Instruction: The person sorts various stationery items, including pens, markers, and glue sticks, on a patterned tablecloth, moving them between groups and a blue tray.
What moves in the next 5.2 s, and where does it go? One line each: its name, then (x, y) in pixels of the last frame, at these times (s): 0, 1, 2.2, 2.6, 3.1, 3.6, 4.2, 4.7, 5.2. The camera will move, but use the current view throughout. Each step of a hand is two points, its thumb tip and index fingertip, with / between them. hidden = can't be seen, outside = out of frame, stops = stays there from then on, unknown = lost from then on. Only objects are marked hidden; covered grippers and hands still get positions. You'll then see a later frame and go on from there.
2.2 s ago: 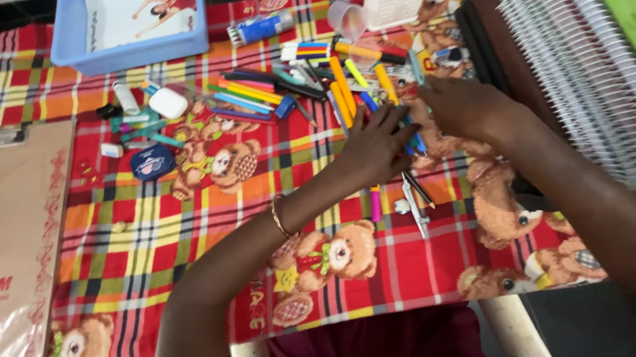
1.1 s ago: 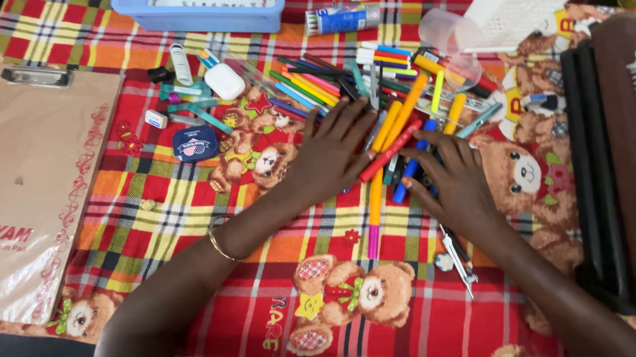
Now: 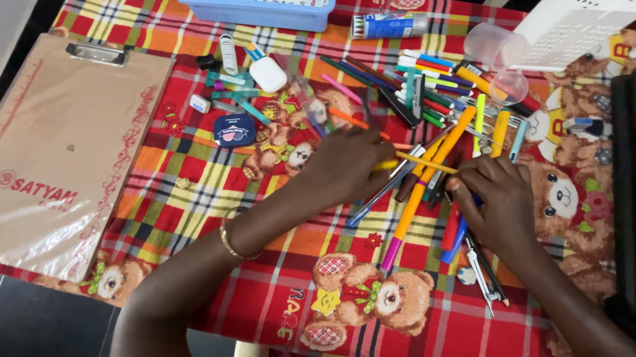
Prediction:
blue plastic tray: (258, 12) (258, 12) (258, 12) hidden hidden hidden (261, 20) (262, 35) (260, 39)
white earbud case: (267, 74) (267, 74) (267, 74) (323, 211) stops
navy case with flag logo: (234, 130) (234, 130) (251, 131) (312, 173) stops
clear plastic ruler: (308, 99) hidden (370, 113) stops
thick orange marker: (448, 144) (465, 173) (460, 159) stops
left hand: (385, 174)/(382, 155) (403, 215)/(432, 191) (249, 104)/(223, 81) (328, 172)/(323, 131) (277, 188)/(279, 167) unknown
right hand: (450, 184)/(454, 181) (464, 177)/(479, 136) (417, 217)/(409, 179) (412, 218)/(403, 186) (411, 222)/(398, 186) (415, 232)/(405, 197) (417, 222)/(407, 188) (412, 224)/(401, 192) (412, 221)/(402, 190)

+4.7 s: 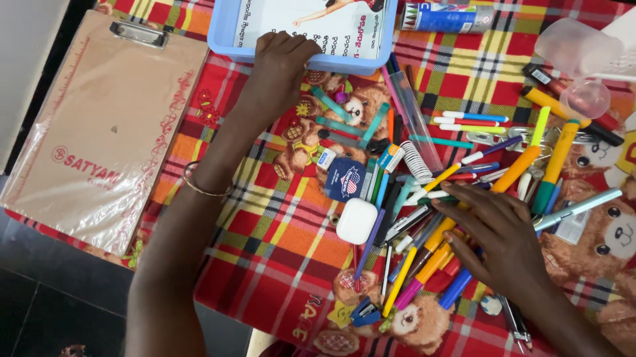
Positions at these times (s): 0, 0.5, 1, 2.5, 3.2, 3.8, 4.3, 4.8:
black pencil: (517, 319) (517, 319) (517, 319) (517, 319) (517, 319) (517, 319) (539, 328) (505, 327)
metal drawing compass: (509, 322) (509, 322) (509, 322) (509, 322) (509, 322) (509, 322) (507, 319) (500, 305)
left hand: (297, 67)/(316, 55) (288, 61)/(304, 48) (437, 217)/(454, 157) (456, 218)/(479, 161) (456, 215)/(474, 165) (463, 237)/(488, 193) (498, 300)/(532, 302) (489, 301)/(504, 282)
right hand: (447, 238)/(439, 203) (448, 234)/(441, 201) (447, 228)/(444, 195) (477, 228)/(485, 194) (386, 319)/(366, 309) (527, 194)/(550, 160) (528, 188)/(540, 154) (534, 187)/(544, 159)

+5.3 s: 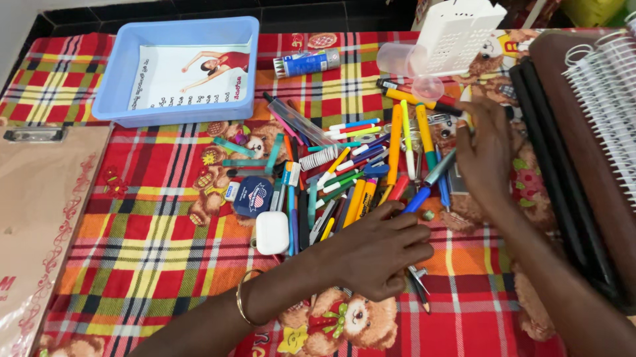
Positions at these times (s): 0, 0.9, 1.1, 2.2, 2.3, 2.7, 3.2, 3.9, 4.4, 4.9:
translucent plastic cup: (396, 59) (396, 59) (396, 59) (393, 27) (389, 26) (384, 58) (380, 58) (370, 52) stops
thick blue marker: (417, 200) (384, 187) (398, 220) (427, 223) stops
black pencil: (418, 292) (343, 170) (372, 227) (371, 242) stops
metal drawing compass: (417, 276) (375, 218) (396, 240) stops
pale blue pen: (440, 167) (430, 135) stops
left hand: (402, 276)/(416, 258) (367, 162)/(369, 152) (340, 139)/(326, 111) (364, 180)/(348, 132) (363, 180)/(348, 133) (363, 183)/(349, 138) (365, 183)/(353, 139) stops
right hand: (461, 127)/(460, 106) (434, 118)/(426, 106) (439, 111)/(429, 97) (412, 38)/(409, 15) (410, 42)/(402, 17) (410, 58)/(384, 46) (390, 73)/(379, 50) (407, 58)/(391, 35) (383, 74)/(379, 51) (325, 62)/(317, 38)

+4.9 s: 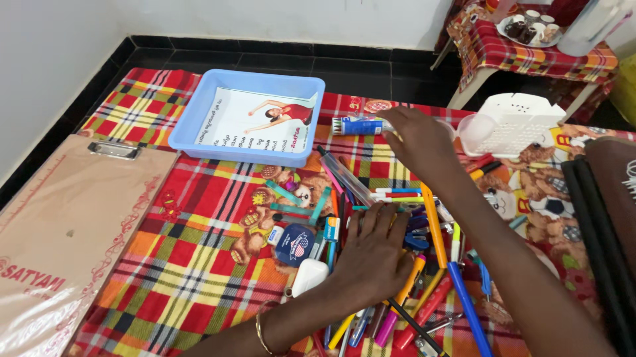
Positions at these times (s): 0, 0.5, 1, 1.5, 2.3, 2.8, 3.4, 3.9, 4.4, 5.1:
blue printed pencil tube: (362, 126) (359, 146) (389, 130) (382, 126) stops
clear plastic ruler: (348, 178) (348, 178) (348, 178) (348, 178) (363, 185) (367, 189) (389, 200) (360, 171) (366, 169) (352, 159)
left hand: (410, 256)/(402, 212) (407, 245)/(378, 192) (411, 245)/(382, 197) (411, 246)/(384, 197) (415, 253)/(399, 216) (413, 255)/(410, 237) (348, 172)/(350, 158) (327, 157)/(336, 155) (317, 154)/(327, 155) (311, 153)/(312, 144)
right hand: (385, 136)/(382, 115) (370, 158)/(359, 136) (380, 146)/(387, 120) (375, 139)/(388, 121) (386, 193)/(377, 176) (372, 206)/(370, 177) (385, 192)/(380, 186) (394, 175)/(383, 180) (398, 178)/(393, 168) (393, 176)/(391, 162)

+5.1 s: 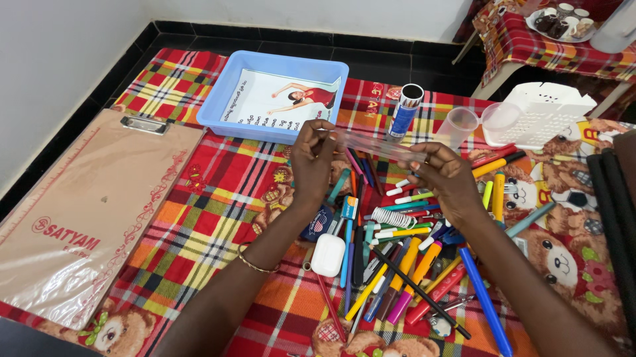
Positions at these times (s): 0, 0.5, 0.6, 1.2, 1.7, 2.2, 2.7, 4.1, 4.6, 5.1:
clear plastic ruler: (374, 145) (329, 117) (301, 114) hidden hidden hidden hidden hidden hidden hidden
white plastic spiral coil: (394, 218) (394, 218) (394, 218) (394, 218) (394, 218) (394, 218) (404, 224) (393, 213) (413, 212) (416, 200)
left hand: (335, 136)/(336, 127) (279, 108)/(284, 96) (260, 106)/(263, 95) (258, 128)/(254, 119) (263, 127)/(260, 117) (339, 150)/(346, 135) (407, 214)/(416, 196) (408, 213)/(415, 185) (411, 217)/(417, 193) (404, 204)/(412, 185)
right hand: (414, 163)/(414, 149) (369, 163)/(366, 130) (345, 162)/(343, 124) (329, 166)/(319, 137) (350, 176)/(338, 148) (408, 208)/(396, 185) (434, 212)/(427, 198) (418, 220)/(419, 202) (439, 213)/(438, 201) (447, 206)/(445, 197)

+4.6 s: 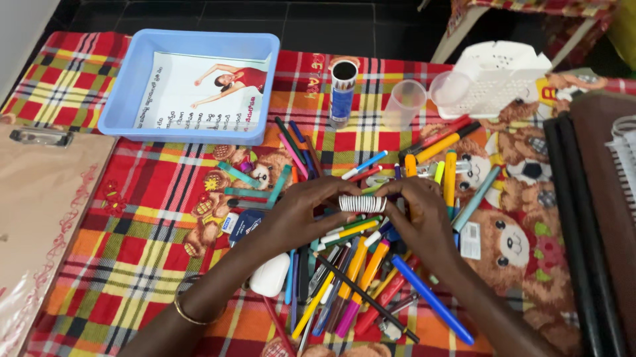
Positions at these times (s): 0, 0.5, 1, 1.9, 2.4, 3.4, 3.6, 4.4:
white plastic spiral coil: (362, 203) (364, 190) (368, 183) (368, 205) (372, 182) (376, 186) (378, 193) (362, 202)
left hand: (352, 220)/(356, 191) (344, 205)/(351, 182) (344, 202)/(351, 178) (353, 221)/(355, 199) (340, 195)/(342, 176) (338, 187)/(341, 175) (350, 211)/(359, 191) (348, 213)/(351, 201)
right hand: (385, 206)/(382, 195) (393, 198)/(389, 188) (400, 191)/(397, 183) (385, 213)/(375, 198) (401, 194)/(393, 181) (402, 189)/(404, 180) (403, 189)/(405, 181) (385, 203)/(375, 191)

